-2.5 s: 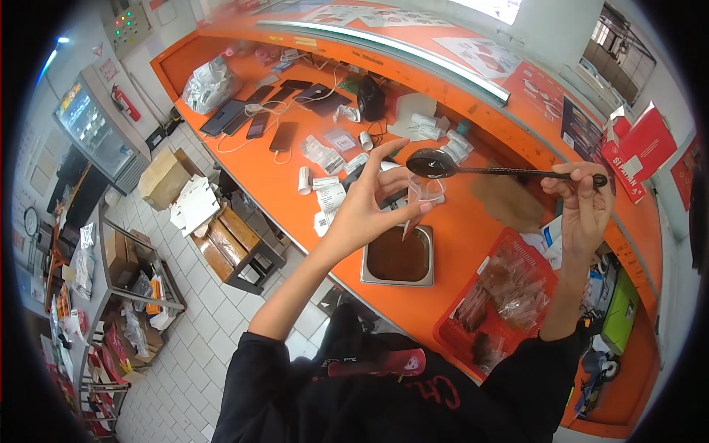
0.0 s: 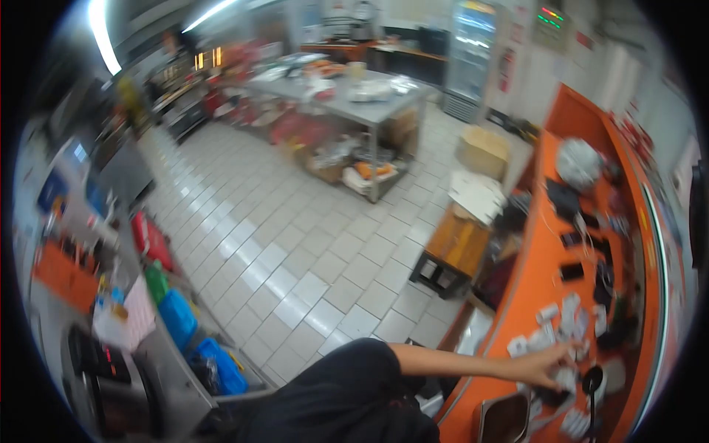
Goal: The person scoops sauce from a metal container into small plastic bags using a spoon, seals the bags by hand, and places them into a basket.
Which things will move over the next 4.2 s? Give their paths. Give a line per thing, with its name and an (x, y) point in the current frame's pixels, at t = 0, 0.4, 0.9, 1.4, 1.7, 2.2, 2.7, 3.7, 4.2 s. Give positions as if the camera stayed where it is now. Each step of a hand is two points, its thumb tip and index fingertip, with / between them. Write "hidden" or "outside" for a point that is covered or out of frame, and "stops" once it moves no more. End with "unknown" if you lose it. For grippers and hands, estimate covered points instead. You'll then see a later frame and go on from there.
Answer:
small clear zip bag: hidden (542, 384) outside outside outside outside outside hidden hidden
pack of empty plastic bags: (580, 327) (580, 327) (580, 327) (580, 327) (580, 327) (580, 327) (580, 327) (580, 329) (576, 341)

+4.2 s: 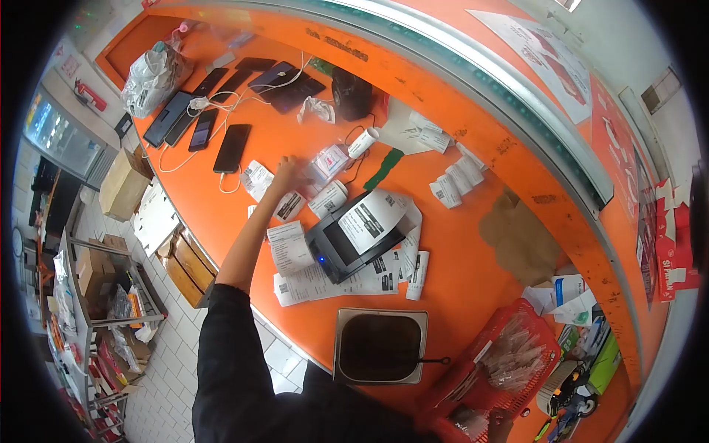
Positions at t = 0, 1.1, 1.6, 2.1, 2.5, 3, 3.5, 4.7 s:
long black spoon: (412, 360) (412, 360) (412, 360) (412, 360) (412, 360) (412, 360) (412, 360) (394, 361)
small clear zip bag: hidden hidden (401, 338) (412, 391) (423, 418) (390, 430) (383, 428) (352, 431)
pack of empty plastic bags: (327, 163) (478, 273) (483, 286) (482, 302) stops
left hand: (310, 172)/(304, 158) (475, 289)/(465, 272) (403, 340)/(405, 321) (413, 397)/(423, 388) (422, 431)/(421, 425) (394, 442)/(391, 439) (384, 440)/(382, 439) (362, 440)/(347, 416)
right hand: (496, 410)/(497, 407) (494, 323)/(498, 314) (463, 303)/(462, 298) (499, 316)/(496, 311) (438, 430)/(447, 422) outside/(402, 439) (393, 438)/(394, 437) (432, 374)/(436, 365)

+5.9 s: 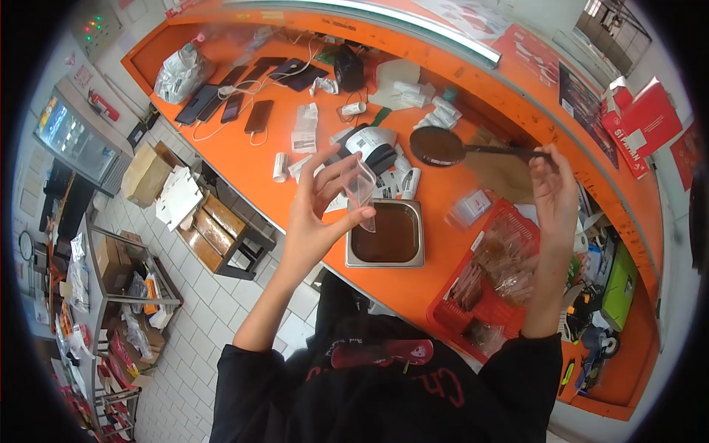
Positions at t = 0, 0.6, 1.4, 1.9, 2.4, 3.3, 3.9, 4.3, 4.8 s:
long black spoon: (479, 148) (484, 130) (492, 133) (505, 147) (505, 164) (497, 173) (491, 168) (483, 174) (490, 162)
small clear zip bag: (361, 194) (375, 181) (412, 193) (409, 188) (417, 189) (409, 192) (404, 194) (402, 198) (396, 192)
left hand: (374, 215)/(336, 149) (389, 211)/(353, 141) (423, 222)/(390, 143) (420, 216)/(382, 135) (422, 215)/(383, 143) unknown
right hand: (556, 152)/(545, 148) (565, 138)/(554, 132) (596, 139)/(579, 131) (623, 162)/(602, 156) (612, 185)/(592, 180) (600, 192)/(580, 189) (591, 186)/(571, 184) (578, 184)/(559, 186) (561, 183)/(548, 181)

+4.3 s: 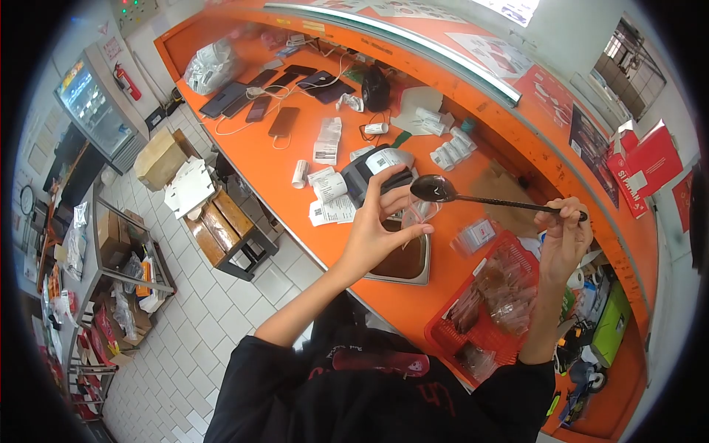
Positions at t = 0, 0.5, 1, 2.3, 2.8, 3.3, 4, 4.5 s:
long black spoon: (494, 202) (500, 193) (394, 256) stops
small clear zip bag: (417, 217) (410, 211) (451, 236) (465, 288) (456, 316) (380, 331) (482, 363) (482, 363)
left hand: (430, 232)/(402, 170) (412, 228)/(392, 185) (397, 267)/(402, 245) (431, 323)/(424, 312) (418, 325)/(414, 315) (377, 325)/(380, 316) (329, 205)/(332, 199) (353, 157)/(354, 153)
right hand: (576, 212)/(560, 214) (562, 214)/(551, 211) (416, 259)/(415, 245) (443, 317)/(449, 313) (436, 322)/(440, 319) (414, 337)/(418, 336) (486, 376)/(488, 377) (500, 347)/(502, 349)

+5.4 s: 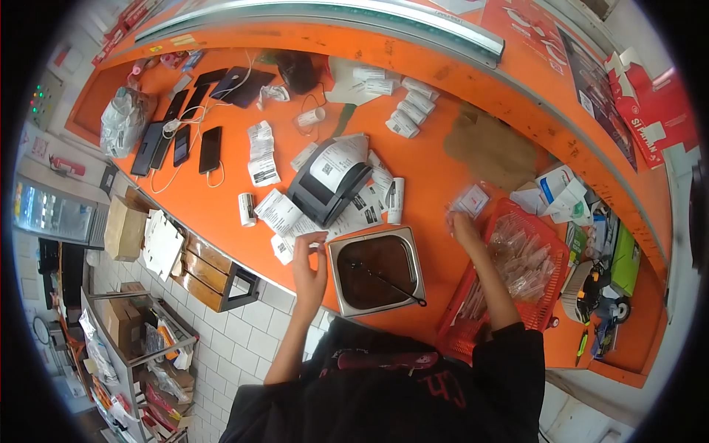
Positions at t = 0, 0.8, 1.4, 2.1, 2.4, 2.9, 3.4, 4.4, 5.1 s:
long black spoon: (388, 281) (388, 281) (388, 281) hidden hidden hidden (389, 284) (392, 265) (428, 244)
small clear zip bag: hidden (434, 298) (389, 312) (321, 341) (264, 375) (299, 370) (315, 346) (292, 334) (308, 313)
left hand: (321, 246)/(323, 237) (402, 311)/(402, 302) (408, 339)/(398, 333) (337, 345)/(322, 340) (278, 378)/(270, 377) (303, 385)/(268, 370) (329, 361)/(303, 328) (302, 343)/(279, 316) (316, 329)/(274, 281)
right hand: (453, 219)/(450, 219) (460, 297)/(465, 295) (407, 327)/(407, 322) (326, 360)/(330, 353) (271, 374)/(266, 377) (306, 361)/(296, 352) (394, 286)/(400, 273) (407, 256)/(400, 263) (495, 237)/(485, 237)

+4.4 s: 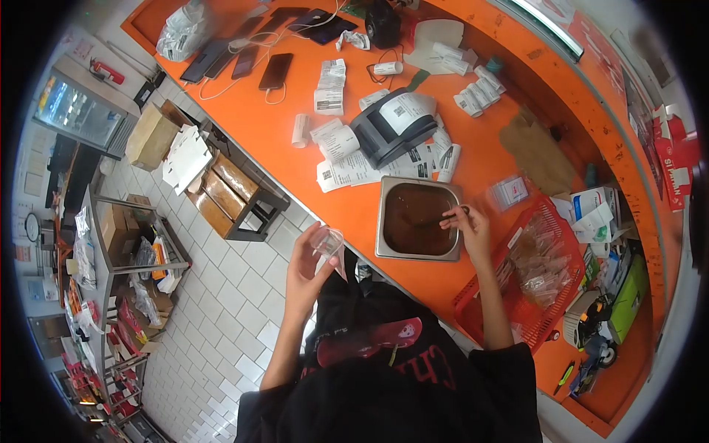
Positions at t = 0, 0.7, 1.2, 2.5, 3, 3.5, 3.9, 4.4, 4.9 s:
long black spoon: (434, 219) (488, 207) (589, 120) (570, 134) (593, 137) (602, 166) (624, 194) (619, 206) (615, 207)
small clear zip bag: (330, 248) (381, 206) (428, 167) (470, 198) (477, 213) (469, 203) (470, 197) (466, 196) (458, 192)
left hand: (339, 259)/(320, 225) (384, 226)/(357, 161) (433, 195)/(401, 90) (468, 230)/(443, 122) (470, 247)/(443, 116) (467, 233)/(433, 108) (471, 227)/(436, 101) (467, 224)/(431, 101) (461, 221)/(425, 101)
right hand: (460, 207)/(450, 213) (549, 202)/(540, 200) (647, 153)/(639, 140) (645, 145)/(633, 136) (677, 165)/(666, 145) unknown

